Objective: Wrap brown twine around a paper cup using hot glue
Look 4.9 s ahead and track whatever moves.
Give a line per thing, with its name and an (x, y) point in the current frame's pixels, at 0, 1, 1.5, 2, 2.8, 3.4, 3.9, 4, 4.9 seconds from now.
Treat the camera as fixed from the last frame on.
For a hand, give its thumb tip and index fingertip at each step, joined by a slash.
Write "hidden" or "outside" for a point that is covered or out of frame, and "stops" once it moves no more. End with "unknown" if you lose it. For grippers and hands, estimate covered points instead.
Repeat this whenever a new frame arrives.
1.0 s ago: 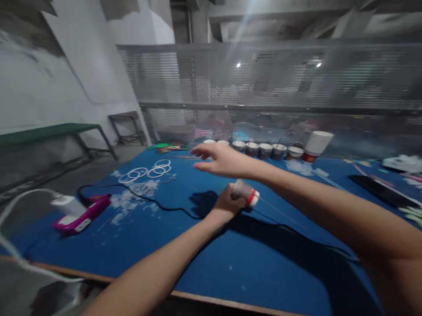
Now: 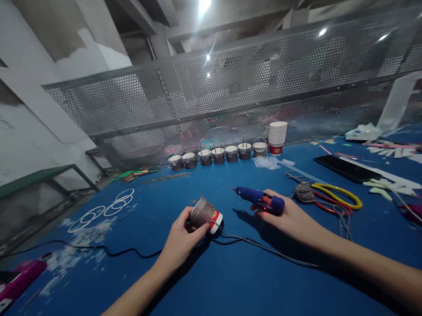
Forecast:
blue hot glue gun: (257, 211) (254, 238) (254, 248) (254, 247) (255, 253) (257, 245) (259, 241) stops
left hand: (209, 223)/(205, 217) (211, 229)/(206, 226) (212, 230)/(207, 227) (212, 230)/(207, 227) (212, 229)/(208, 224) (212, 231)/(209, 221) (210, 232)/(210, 223) (211, 233)/(210, 224) (211, 232)/(210, 227)

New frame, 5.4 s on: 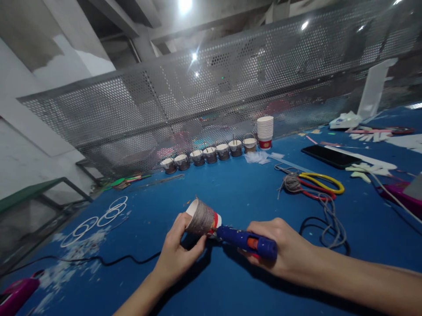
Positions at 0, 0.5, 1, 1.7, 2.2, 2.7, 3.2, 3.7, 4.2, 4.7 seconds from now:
twine-wrapped paper cup: (203, 219) (203, 220) (203, 222) (201, 219) (199, 218) (200, 221) (205, 230) stops
blue hot glue gun: (249, 241) (250, 230) (252, 232) (254, 192) (256, 201) stops
left hand: (202, 233)/(200, 229) (201, 234)/(201, 227) (200, 237)/(201, 228) (201, 229)/(198, 220) (199, 228)/(195, 223) (201, 234)/(199, 227) (206, 238)/(210, 230) (209, 242)/(208, 236) (208, 244)/(205, 242) (206, 243)/(204, 240)
right hand: (245, 248)/(252, 252) (243, 239)/(255, 246) (244, 241)/(254, 247) (246, 196)/(253, 205) (260, 189)/(258, 182) (215, 245)/(217, 239) (218, 234)/(218, 237) (218, 232)/(220, 239) (221, 234)/(221, 240) (223, 230)/(222, 237)

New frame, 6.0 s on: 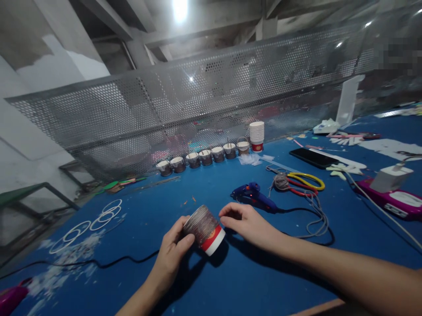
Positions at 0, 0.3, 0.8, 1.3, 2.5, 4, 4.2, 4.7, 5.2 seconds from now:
twine-wrapped paper cup: (204, 230) (205, 226) (209, 230) (204, 220) (215, 245) (208, 229) (212, 233) (207, 226) (207, 226)
left hand: (194, 231)/(198, 230) (195, 225)/(201, 230) (205, 237)/(207, 237) (196, 225)/(204, 223) (204, 240)/(214, 235) (212, 249)/(216, 231) (214, 245)/(216, 230) (207, 242)/(207, 220) (212, 236)/(212, 231)
right hand: (223, 221)/(220, 221) (222, 219)/(219, 221) (220, 226)/(222, 233) (230, 211)/(227, 213) (227, 203)/(226, 210) (208, 248)/(210, 253) (217, 226)/(216, 233) (214, 243)/(218, 243) (213, 240)/(222, 251)

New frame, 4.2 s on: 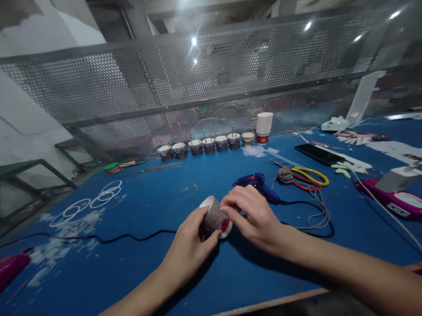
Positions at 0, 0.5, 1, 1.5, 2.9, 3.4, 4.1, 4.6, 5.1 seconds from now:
twine-wrapped paper cup: (215, 218) (210, 211) (211, 210) (213, 217) hidden hidden (179, 200) (216, 207) (221, 200)
brown twine: (285, 175) (285, 175) (284, 175) (285, 175) hidden (268, 189) (284, 175) stops
left hand: (217, 229)/(218, 215) (210, 226)/(210, 206) (215, 220)/(215, 216) (218, 218)/(216, 220) unknown
right hand: (224, 210)/(222, 217) (218, 227)/(221, 227) (218, 224)/(225, 235) (203, 264)/(208, 265) outside/(17, 255) outside (219, 239)/(213, 247) (226, 224)/(219, 203) (229, 218)/(226, 198)

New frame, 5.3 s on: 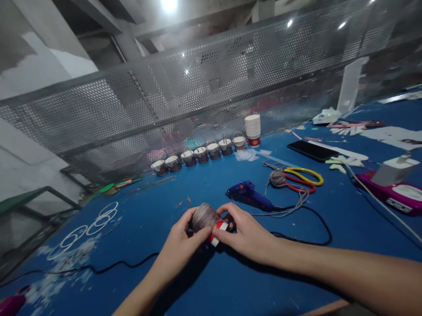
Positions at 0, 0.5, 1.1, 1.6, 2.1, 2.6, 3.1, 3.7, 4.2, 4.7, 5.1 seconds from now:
twine-wrapped paper cup: (209, 224) (208, 225) (208, 225) (204, 220) (195, 212) (197, 212) (200, 214) (203, 215) (203, 217) stops
blue hot glue gun: (247, 193) (247, 193) (247, 193) (247, 193) (247, 193) (242, 194) (246, 219) (245, 228) (247, 224) (250, 229) (250, 224)
left hand: (210, 226)/(208, 212) (204, 236)/(208, 212) (210, 232)/(209, 223) (210, 231)/(206, 225) (199, 223)/(197, 218) (201, 221)/(198, 212) (205, 223)/(205, 217) (206, 225)/(207, 218) (207, 227)/(208, 218) (207, 228)/(209, 220) (207, 230)/(210, 223)
right hand: (214, 233)/(215, 218) (221, 221)/(217, 218) (221, 223)/(215, 219) (221, 228)/(217, 228) (261, 192)/(251, 181) (243, 201)/(245, 201) (238, 228)/(251, 232) (244, 235)/(245, 235) (248, 235)/(250, 236) (248, 236)/(252, 237) (246, 232)/(254, 234)

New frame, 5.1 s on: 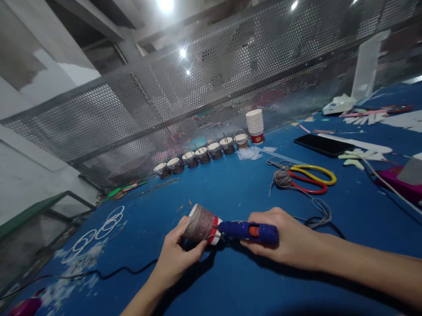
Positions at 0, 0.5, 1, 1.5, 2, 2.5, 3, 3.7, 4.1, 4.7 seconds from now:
twine-wrapped paper cup: (202, 226) (203, 227) (203, 228) (203, 230) (203, 231) (205, 233) (204, 235) (203, 222) (203, 223) (205, 232)
blue hot glue gun: (251, 232) (251, 225) (252, 224) (253, 217) (255, 220) (254, 214) (254, 210) (258, 186) stops
left hand: (205, 239)/(208, 230) (204, 240)/(208, 233) (203, 243)/(207, 235) (203, 245)/(207, 238) (202, 247)/(205, 239) (203, 248)/(207, 241) (203, 252)/(205, 243) (204, 234)/(206, 222) (207, 235)/(208, 226) (209, 239)/(205, 235)
right hand: (246, 242)/(255, 245) (244, 239)/(257, 241) (244, 240)/(256, 242) (245, 238)/(257, 238) (246, 241)/(257, 241) (248, 232)/(251, 236) (249, 229)/(248, 230) (252, 176)/(256, 167) (222, 236)/(220, 230) (223, 237)/(221, 238)

